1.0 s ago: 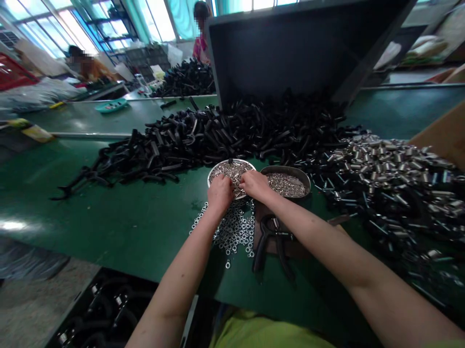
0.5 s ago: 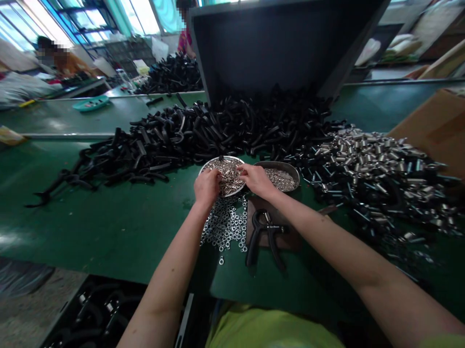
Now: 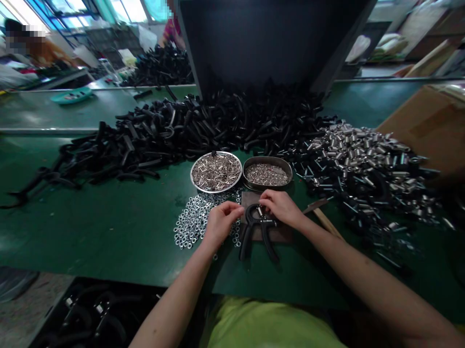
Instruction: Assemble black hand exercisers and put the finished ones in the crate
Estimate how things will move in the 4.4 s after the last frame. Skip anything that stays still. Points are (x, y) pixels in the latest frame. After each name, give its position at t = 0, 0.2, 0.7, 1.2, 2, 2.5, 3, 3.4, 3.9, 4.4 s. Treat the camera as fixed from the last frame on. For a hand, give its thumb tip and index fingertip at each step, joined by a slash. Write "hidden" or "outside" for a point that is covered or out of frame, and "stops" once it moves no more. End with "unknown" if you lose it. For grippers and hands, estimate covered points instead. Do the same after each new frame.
wooden-handled hammer: (331, 226) (331, 226) (324, 226) (297, 219) (291, 243) (327, 237) (335, 236) stops
left hand: (243, 208)/(242, 210) (254, 216)/(252, 219) (262, 222)/(259, 225) (257, 229)/(261, 220) (251, 232)/(250, 221) (265, 233)/(263, 223) (263, 218)/(261, 208) (263, 180)/(264, 178) (265, 174)/(264, 174) (267, 218)/(264, 218)
right hand: (261, 200)/(261, 204) (259, 199)/(259, 203) (307, 219)/(307, 208) (294, 219)/(282, 204) (291, 244)/(277, 225) (307, 210)/(298, 207) (268, 181)/(267, 179) (276, 171)/(273, 170) (278, 170)/(274, 169) (279, 178)/(277, 177)

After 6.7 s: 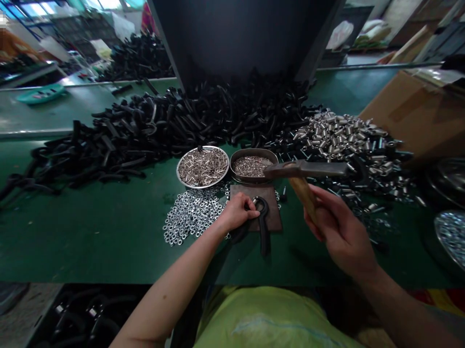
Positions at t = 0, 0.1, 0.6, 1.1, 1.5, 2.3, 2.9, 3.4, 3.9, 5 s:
black hand exerciser: (258, 218) (258, 219) (259, 219) (254, 218) (254, 216) (187, 219) (127, 220) stops
wooden-handled hammer: (308, 198) (294, 205) (287, 210) (286, 228) (289, 224) (339, 242) stops
black exerciser handle with slotted head: hidden hidden hidden hidden hidden hidden (264, 131) (233, 233) (176, 235) (205, 223)
left hand: (257, 214)/(253, 212) (257, 214)/(253, 212) (255, 216)/(250, 209) (246, 226)/(245, 223) (247, 226)/(245, 223) unknown
right hand: (307, 211)/(297, 192) (297, 211)/(285, 195) (288, 212)/(277, 201) (294, 231)/(280, 216) (295, 231)/(282, 214) (280, 149)/(275, 146) (265, 138)/(258, 131) (296, 182)/(284, 184) (304, 172)/(300, 171) (262, 230)/(262, 226)

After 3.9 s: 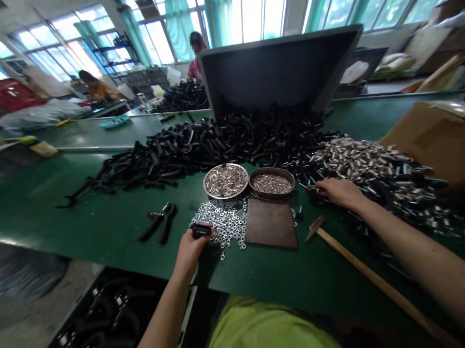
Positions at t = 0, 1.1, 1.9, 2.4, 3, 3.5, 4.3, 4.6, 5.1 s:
black exerciser handle with slotted head: (199, 237) (225, 229) (243, 247) (251, 251) (255, 252) (230, 264) (235, 254) (239, 249) (251, 250)
silver coil spring: hidden (275, 239) (269, 250) (272, 237) (265, 241) (230, 234) (232, 225) (237, 223) (250, 223)
left hand: (213, 232)/(210, 229) (240, 231)/(240, 226) (265, 252)/(262, 250) (264, 248)/(263, 247) (277, 257)/(269, 253) (239, 244)/(240, 252) (238, 233)/(246, 242) (232, 221)/(250, 238) (254, 232)/(256, 247)
right hand: (320, 192)/(315, 190) (276, 239)/(276, 236) (264, 252)/(266, 251) (271, 240)/(270, 234) (265, 244)/(257, 241) (242, 216)/(241, 218) (260, 178)/(260, 179) (253, 204)/(249, 190) (260, 237)/(252, 225)

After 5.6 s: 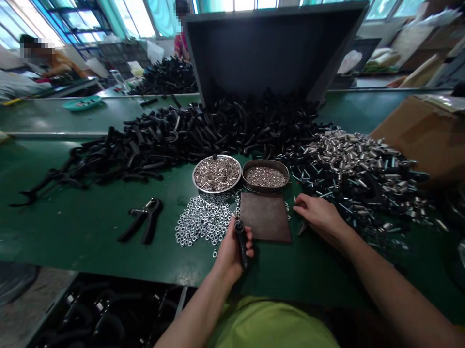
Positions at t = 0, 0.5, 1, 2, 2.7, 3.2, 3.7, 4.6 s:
black exerciser handle with slotted head: (242, 245) (245, 245) (250, 242) (250, 223) (259, 226) stops
silver coil spring: (238, 217) (237, 216) (242, 218) (247, 203) hidden hidden hidden (263, 211)
adjusting screw with black knob: (296, 202) (284, 208) (255, 232) (260, 222) hidden hidden hidden hidden
left hand: (233, 217)/(249, 230) (237, 221)/(241, 230) (245, 225)/(247, 232) (258, 225)/(239, 214) (267, 237)/(257, 216) (266, 239)/(255, 218) (265, 238)/(255, 219) (266, 238)/(261, 213)
right hand: (295, 207)/(297, 206) (293, 211)/(287, 205) (257, 227)/(254, 227) (259, 213)/(257, 222) (222, 175)/(221, 176) (224, 173)/(223, 172) (260, 208)/(255, 207) (256, 181)/(251, 178)

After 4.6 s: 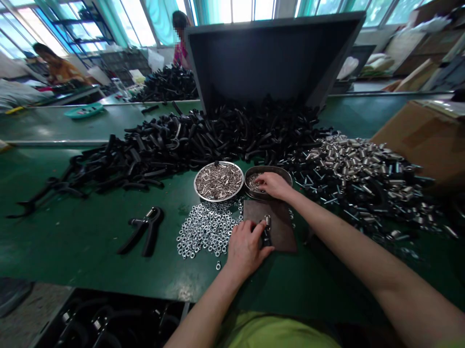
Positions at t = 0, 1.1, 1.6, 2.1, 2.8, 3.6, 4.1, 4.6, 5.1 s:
wooden-handled hammer: (312, 235) (312, 235) (312, 235) (312, 235) (365, 265) (330, 243) (366, 267) stops
black exerciser handle with slotted head: (265, 238) (257, 236) (261, 236) (266, 229) (269, 242) (270, 240) (284, 241) (292, 254) (282, 252)
black exerciser handle with hooked end: hidden hidden hidden hidden hidden hidden hidden (160, 180) (213, 220)
silver coil spring: (267, 220) (258, 212) (262, 212) (271, 216) (279, 229) (280, 227) (279, 225) (278, 223) (276, 220)
left hand: (271, 249)/(265, 223) (244, 214)/(256, 220) (248, 214)/(260, 220) (274, 234)/(270, 221) (276, 256)/(268, 233) (276, 256)/(267, 233) (291, 254)/(278, 233) (163, 173)/(158, 173) (217, 228)/(213, 210)
right hand: (259, 189)/(254, 185) (268, 221)/(269, 221) (269, 221)/(270, 223) (275, 226)/(271, 223) (336, 247)/(335, 244) (321, 242)/(311, 226) (288, 239)/(283, 225) (283, 234)/(283, 235) (279, 231)/(276, 230)

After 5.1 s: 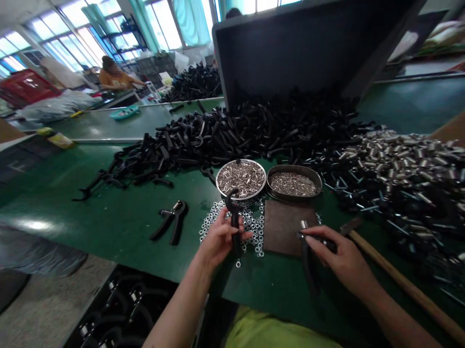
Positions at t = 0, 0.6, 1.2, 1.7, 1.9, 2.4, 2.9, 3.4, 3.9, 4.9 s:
wooden-handled hammer: (396, 277) (396, 277) (396, 277) (396, 277) (396, 277) (396, 277) (396, 277) (396, 277) (396, 277) (346, 244)
black exerciser handle with slotted head: (309, 260) (311, 278) (302, 272) (306, 277) (304, 280) (294, 258) stops
black exerciser handle with hooked end: (235, 218) (283, 249) (279, 255) (276, 258) (277, 262) (272, 248) (272, 248) (272, 248) (274, 251) (275, 239)
silver coil spring: (304, 225) (304, 235) (299, 245) (298, 246) (298, 250) (285, 227) stops
left hand: (240, 228)/(235, 209) (316, 270)/(295, 239) (305, 274)/(283, 224) (309, 282)/(280, 235) (306, 286)/(283, 237) (268, 212)/(267, 201) (241, 186)/(242, 188) (249, 192)/(246, 197) (276, 234)/(273, 238) (282, 243)/(283, 238)
right hand: (308, 238)/(303, 236) (306, 248)/(302, 252) (294, 245)/(289, 254) (294, 251)/(299, 261) (293, 258)/(295, 263) (282, 216)/(285, 220) (249, 184)/(248, 185) (281, 204)/(278, 207) (280, 219)/(275, 217) (313, 231)/(300, 220)

